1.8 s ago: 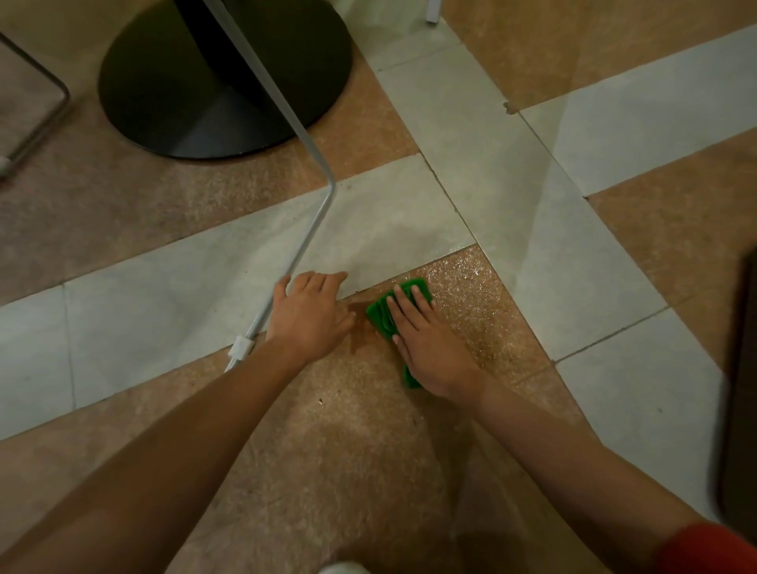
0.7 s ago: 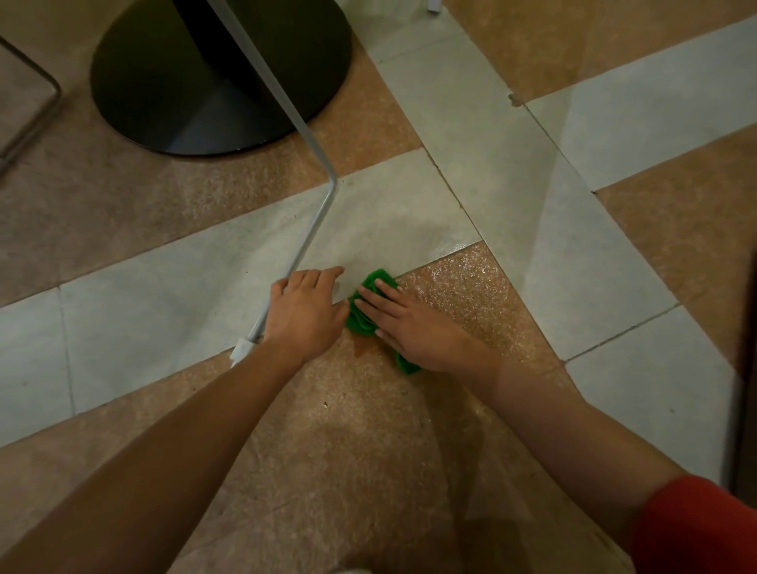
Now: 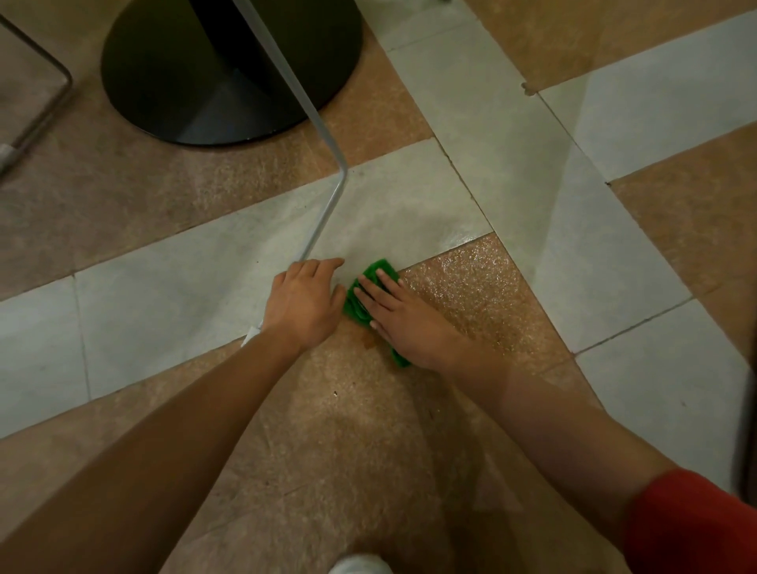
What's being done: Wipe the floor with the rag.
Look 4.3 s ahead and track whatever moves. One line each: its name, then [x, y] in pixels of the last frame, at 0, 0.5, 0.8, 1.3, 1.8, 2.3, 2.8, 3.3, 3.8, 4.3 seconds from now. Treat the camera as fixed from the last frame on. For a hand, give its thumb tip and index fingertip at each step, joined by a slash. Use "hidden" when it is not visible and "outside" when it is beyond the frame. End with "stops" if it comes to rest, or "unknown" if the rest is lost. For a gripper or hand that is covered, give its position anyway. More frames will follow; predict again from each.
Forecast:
green rag: [377, 305] [393, 299] [384, 312] [383, 296] [409, 320] [441, 340] [468, 340] [515, 336] [467, 338] [429, 324]
left hand: [341, 280]/[338, 254] [343, 293]/[343, 264] [353, 293]/[350, 262] [353, 301]/[352, 267] [383, 299]/[384, 264] [410, 304]/[411, 264] [439, 306]/[439, 263] [450, 304]/[449, 261] [423, 295]/[422, 255] [402, 290]/[397, 251]
right hand: [368, 319]/[355, 284] [381, 310]/[376, 271] [374, 323]/[365, 285] [374, 306]/[367, 269] [397, 330]/[391, 291] [433, 351]/[429, 310] [459, 354]/[459, 314] [505, 339]/[507, 299] [459, 350]/[457, 311] [419, 339]/[414, 299]

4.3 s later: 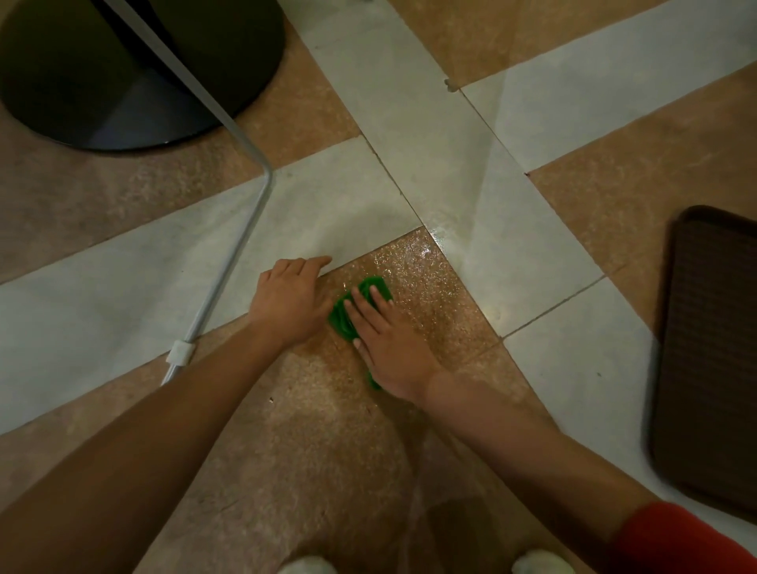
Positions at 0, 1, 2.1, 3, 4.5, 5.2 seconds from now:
green rag: [363, 321] [322, 283] [277, 331] [389, 279] [331, 233] [380, 198]
left hand: [333, 289]/[327, 250] [257, 299]/[263, 276] [255, 293]/[266, 274] [317, 290]/[303, 253] [299, 287]/[282, 243] [340, 243]/[320, 205]
right hand: [354, 337]/[347, 297] [311, 293]/[307, 254] [267, 341]/[242, 315] [383, 283]/[382, 248] [324, 239]/[321, 205] [373, 201]/[370, 171]

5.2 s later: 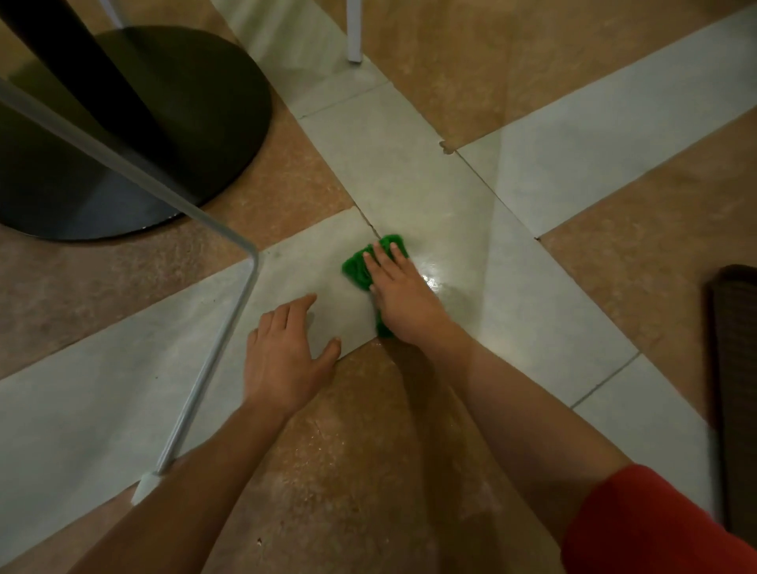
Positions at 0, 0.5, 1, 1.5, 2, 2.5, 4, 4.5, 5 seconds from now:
green rag: [378, 276] [466, 293] [458, 337] [444, 388] [468, 408] [418, 416] [285, 441] [309, 465] [308, 473]
left hand: [336, 336]/[312, 292] [406, 333]/[387, 288] [423, 333]/[403, 287] [398, 342]/[382, 290] [417, 392]/[403, 333] [366, 390]/[353, 331] [256, 400]/[250, 362] [295, 428]/[261, 405] [272, 440]/[257, 423]
right hand: [371, 281]/[366, 247] [465, 296]/[463, 260] [451, 343]/[446, 303] [439, 402]/[422, 361] [459, 417]/[455, 370] [413, 432]/[408, 385] [281, 464]/[259, 419] [336, 467]/[360, 434] [328, 489]/[359, 469]

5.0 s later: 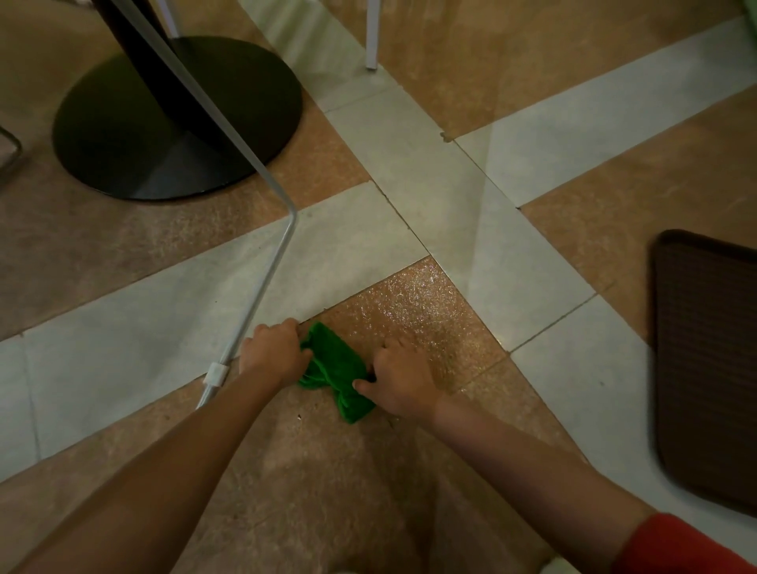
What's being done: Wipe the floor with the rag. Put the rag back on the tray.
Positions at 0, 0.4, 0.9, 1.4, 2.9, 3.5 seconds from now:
green rag: [336, 370] [358, 358] [491, 330] [666, 354] [749, 456] [738, 451]
left hand: [308, 345]/[295, 335] [329, 352]/[317, 329] [454, 304]/[457, 319] [642, 348]/[618, 313] [724, 469]/[738, 436] [718, 449]/[723, 424]
right hand: [352, 379]/[375, 371] [373, 344]/[383, 344] [521, 303]/[519, 287] [694, 360]/[716, 315] outside outside

